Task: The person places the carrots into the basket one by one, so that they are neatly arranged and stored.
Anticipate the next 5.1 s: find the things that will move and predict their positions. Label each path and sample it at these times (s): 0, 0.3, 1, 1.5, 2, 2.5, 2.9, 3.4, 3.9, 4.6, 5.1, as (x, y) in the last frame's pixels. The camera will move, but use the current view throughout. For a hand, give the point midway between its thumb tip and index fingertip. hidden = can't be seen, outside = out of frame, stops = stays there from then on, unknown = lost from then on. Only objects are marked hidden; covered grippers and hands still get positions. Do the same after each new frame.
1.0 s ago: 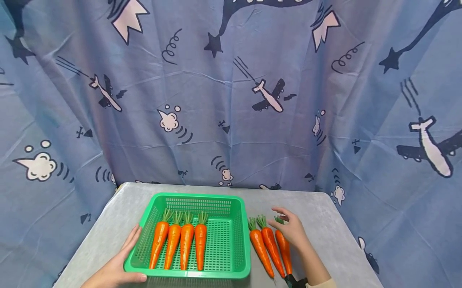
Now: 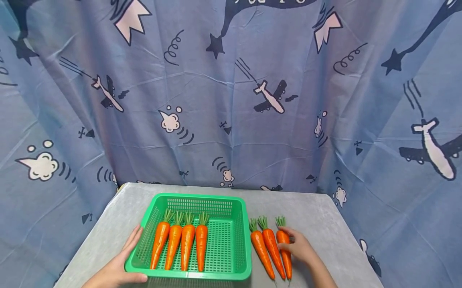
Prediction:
orange carrot with green top: (285, 248) (285, 248) (283, 231) (270, 221) (255, 214) (235, 213) (220, 217) (211, 226) (211, 236) (212, 242) (213, 244)
right hand: (285, 235) (286, 235) (286, 218) (275, 207) (259, 201) (240, 201) (224, 205) (215, 215) (215, 225) (216, 231) (215, 234)

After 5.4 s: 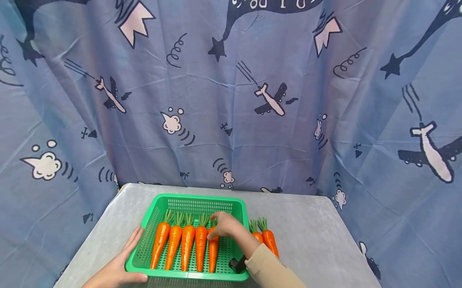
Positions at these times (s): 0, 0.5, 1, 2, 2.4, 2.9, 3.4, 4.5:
orange carrot with green top: (271, 244) (271, 244) (271, 244) (271, 244) (271, 244) (273, 248) (272, 248) (269, 221)
right hand: (216, 227) (219, 217) (228, 212) (264, 210) (273, 223) (272, 232) (271, 237) (274, 207)

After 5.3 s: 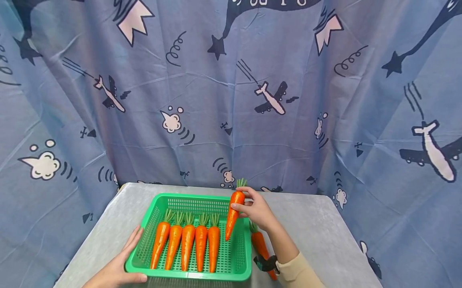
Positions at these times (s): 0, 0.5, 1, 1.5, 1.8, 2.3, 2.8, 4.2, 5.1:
orange carrot with green top: (234, 211) (210, 216) (191, 226) (183, 235) (180, 238) stops
right hand: (241, 197) (216, 203) (198, 213) (187, 224) (188, 227) (191, 224) (199, 212) (262, 227) (261, 238)

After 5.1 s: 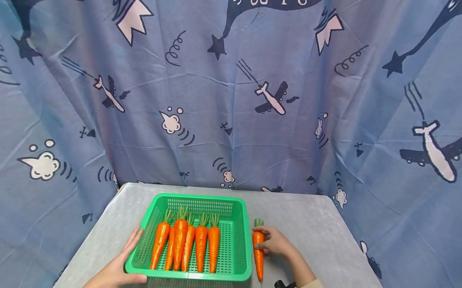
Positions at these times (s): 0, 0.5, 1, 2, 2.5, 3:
orange carrot with green top: (258, 251) (261, 237) (252, 228) (211, 219) (194, 235) (192, 240)
right hand: (261, 238) (263, 223) (257, 213) (217, 207) (200, 220) (198, 226)

